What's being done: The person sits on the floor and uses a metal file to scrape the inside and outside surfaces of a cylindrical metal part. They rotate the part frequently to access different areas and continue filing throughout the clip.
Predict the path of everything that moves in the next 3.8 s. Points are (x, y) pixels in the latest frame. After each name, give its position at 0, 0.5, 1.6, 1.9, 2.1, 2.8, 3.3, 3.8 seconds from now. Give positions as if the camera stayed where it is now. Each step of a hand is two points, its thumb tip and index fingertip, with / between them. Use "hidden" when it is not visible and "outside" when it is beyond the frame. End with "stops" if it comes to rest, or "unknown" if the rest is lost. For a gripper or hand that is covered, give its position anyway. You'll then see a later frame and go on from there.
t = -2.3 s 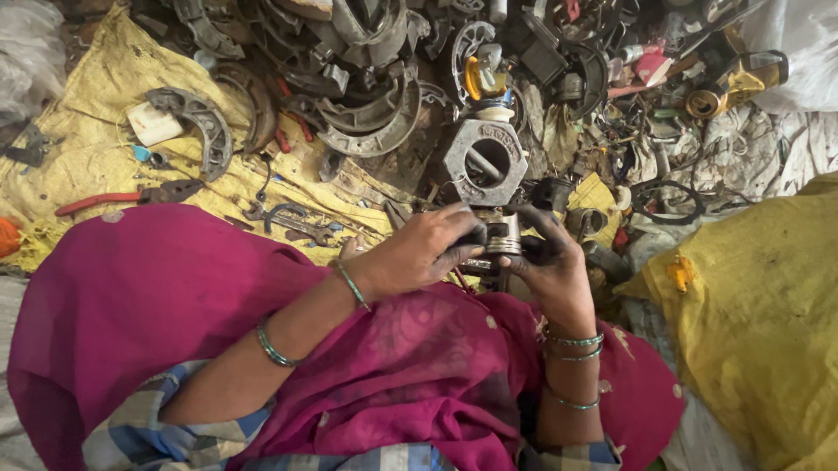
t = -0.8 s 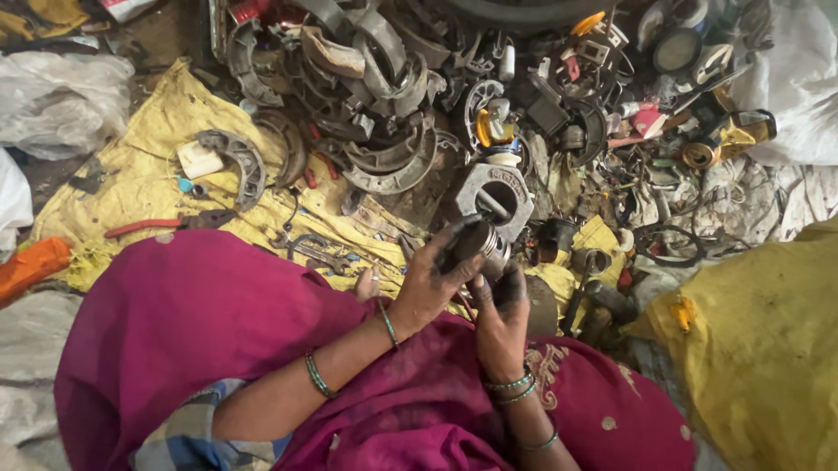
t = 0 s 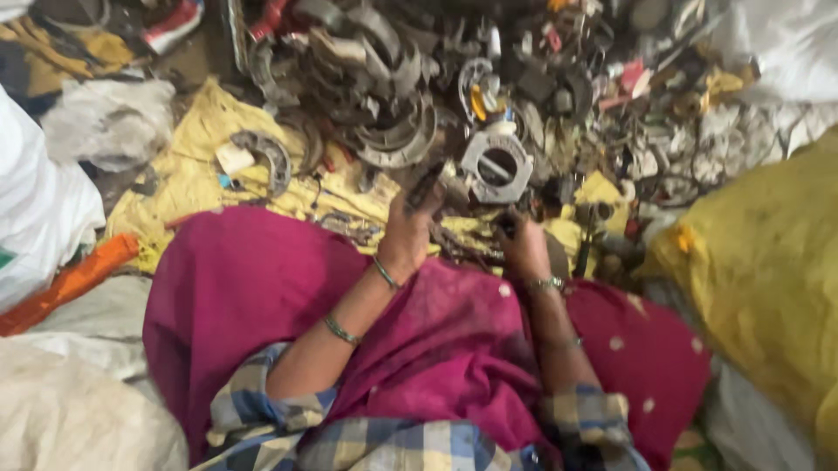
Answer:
small cylindrical metal piston: (445, 187) (432, 180) (424, 169) (423, 173) (441, 168) (445, 172) (448, 185) (449, 185)
thin metal file with dark handle: (583, 254) (583, 254) (583, 254) (593, 247) (599, 242) (598, 213) (466, 258) (473, 257)
left hand: (443, 191)/(444, 188) (411, 172)/(424, 171) (411, 165)/(417, 159) (411, 168)/(415, 161) (425, 172)/(427, 151) (443, 187)/(439, 149) (460, 207)/(447, 158) (464, 211)/(446, 158)
right hand: (496, 230)/(499, 221) (466, 260)/(475, 246) (485, 261)/(486, 250) (550, 240)/(551, 235) (589, 249)/(602, 250) (595, 228)/(607, 215) (481, 274)/(490, 233) (486, 279)/(489, 242)

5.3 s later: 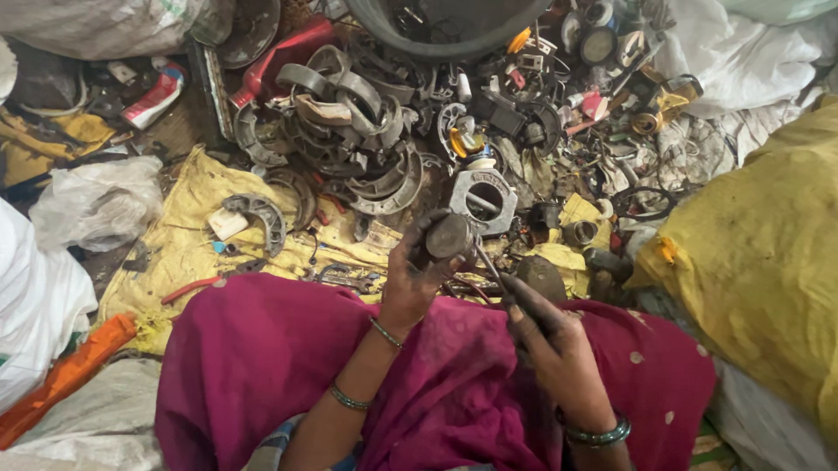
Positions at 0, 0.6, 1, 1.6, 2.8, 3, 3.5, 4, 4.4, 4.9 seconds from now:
small cylindrical metal piston: (450, 238) (443, 238) (452, 241) (480, 267) (460, 254) stops
thin metal file with dark handle: (507, 297) (491, 302) (499, 292) (553, 268) (514, 293) (495, 302) (488, 305) (492, 306) (502, 299) (490, 315)
left hand: (461, 260)/(447, 216) (456, 260)/(441, 213) (466, 265)/(447, 218) (488, 299)/(482, 242) (458, 267)/(460, 230) (451, 265)/(457, 230) (451, 264)/(452, 224) (448, 262)/(452, 224) (457, 272)/(459, 229) (437, 263)/(456, 224)
right hand: (512, 313)/(503, 281) (498, 320)/(492, 284) (498, 306)/(495, 272) (554, 279)/(545, 261) (511, 310)/(515, 267) (495, 328)/(492, 281) (487, 332)/(487, 283) (495, 330)/(488, 287) (500, 322)/(496, 279) (492, 336)/(485, 292)

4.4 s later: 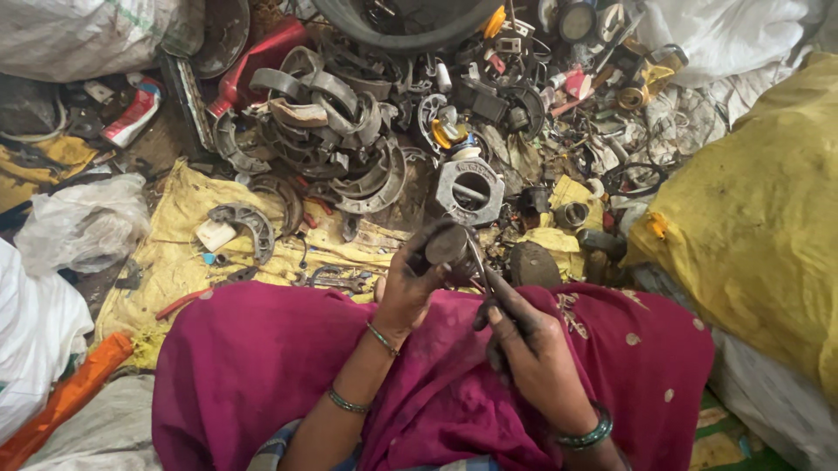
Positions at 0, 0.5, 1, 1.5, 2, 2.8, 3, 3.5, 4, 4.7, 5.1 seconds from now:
small cylindrical metal piston: (450, 247) (445, 244) (443, 246) (449, 250) (443, 239) (433, 233) (441, 241) (435, 235) (433, 234) (434, 240) (432, 251)
thin metal file with dark handle: (491, 293) (479, 311) (480, 312) (498, 302) (474, 314) (464, 300) (482, 292) (466, 306) (463, 302) (513, 251) (487, 237)
left hand: (445, 268)/(447, 222) (423, 260)/(443, 217) (440, 269)/(442, 219) (446, 279)/(449, 223) (447, 263)/(438, 217) (447, 252)/(425, 213) (458, 261)/(437, 220) (446, 254)/(426, 216) (442, 253)/(424, 214) (401, 235)/(425, 219) (406, 235)/(437, 230)
right hand: (491, 316)/(485, 272) (484, 331)/(475, 286) (484, 334)/(473, 287) (502, 323)/(493, 279) (480, 330)/(468, 290) (461, 317)/(459, 277) (472, 299)/(473, 260) (472, 322)/(463, 283) (464, 318)/(456, 278) (507, 264)/(504, 243) (467, 248)/(468, 234)

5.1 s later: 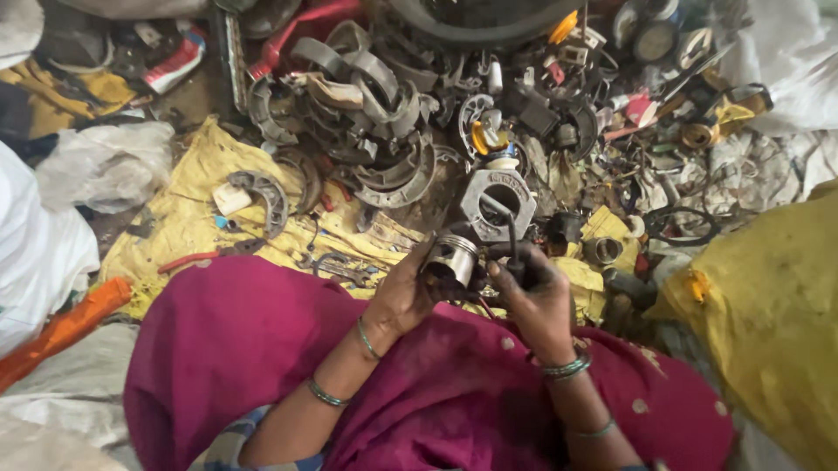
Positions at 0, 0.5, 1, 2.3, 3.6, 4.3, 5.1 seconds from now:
small cylindrical metal piston: (452, 260) (455, 276) (475, 270) (471, 250) (448, 245) stops
thin metal file with dark handle: (515, 259) (486, 273) (495, 281) (511, 268) (510, 263) (508, 271) (510, 275)
left hand: (428, 238)/(462, 239) (439, 271)/(462, 268) (483, 291)/(468, 223) (473, 276)/(465, 234) (464, 260)/(454, 227) (465, 271)/(451, 229) (471, 275)/(455, 224)
right hand: (490, 267)/(494, 251) (482, 282)/(470, 263) (506, 264)/(484, 271) (471, 277)/(493, 244) (507, 267)/(502, 248) (508, 284)/(501, 256) (510, 289)/(503, 258)

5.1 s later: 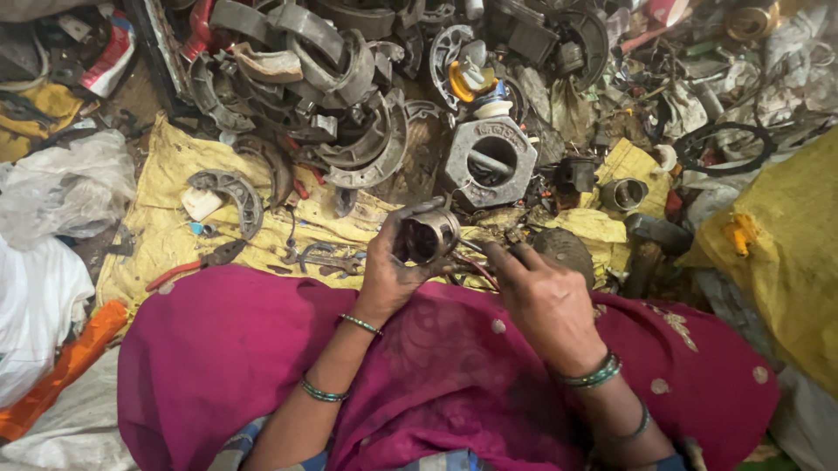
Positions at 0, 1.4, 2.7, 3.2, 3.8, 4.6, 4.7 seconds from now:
small cylindrical metal piston: (427, 237) (454, 253) (471, 264) (449, 251) (451, 262) stops
thin metal file with dark handle: (501, 262) (499, 256) (513, 264) (520, 259) stops
left hand: (455, 266)/(431, 206) (455, 252)/(443, 207) (469, 299)/(466, 233) (461, 288)/(453, 230) (462, 295)/(462, 236) stops
right hand: (503, 278)/(491, 243) (466, 279)/(469, 228) (501, 283)/(485, 237) (517, 262)/(506, 238) (522, 263)/(514, 246) (520, 282)/(510, 252) (519, 283)/(510, 252)

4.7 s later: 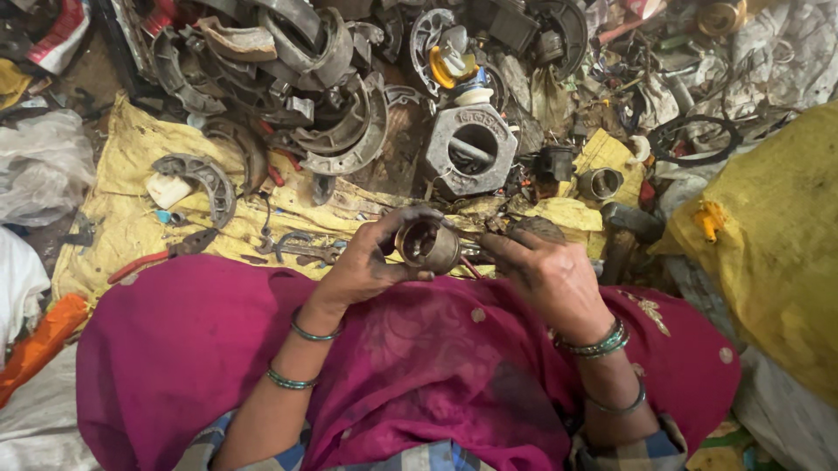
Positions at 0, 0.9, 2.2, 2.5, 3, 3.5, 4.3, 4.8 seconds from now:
small cylindrical metal piston: (429, 246) (432, 258) (431, 239) (430, 243) (431, 243) (433, 243) (430, 223) (459, 233)
left hand: (432, 278)/(436, 217) (431, 295)/(449, 236) (433, 271)/(436, 211) (431, 277)/(437, 214) (431, 276)/(438, 214) (433, 275)/(439, 212) (426, 235)/(427, 202) (445, 264)/(433, 227)
right hand: (494, 269)/(484, 238) (494, 269)/(488, 250) (493, 255)/(490, 240) (491, 251)/(490, 235) (491, 252)/(488, 238) (493, 250)/(489, 235) (470, 252)/(475, 212) (481, 243)/(468, 218)

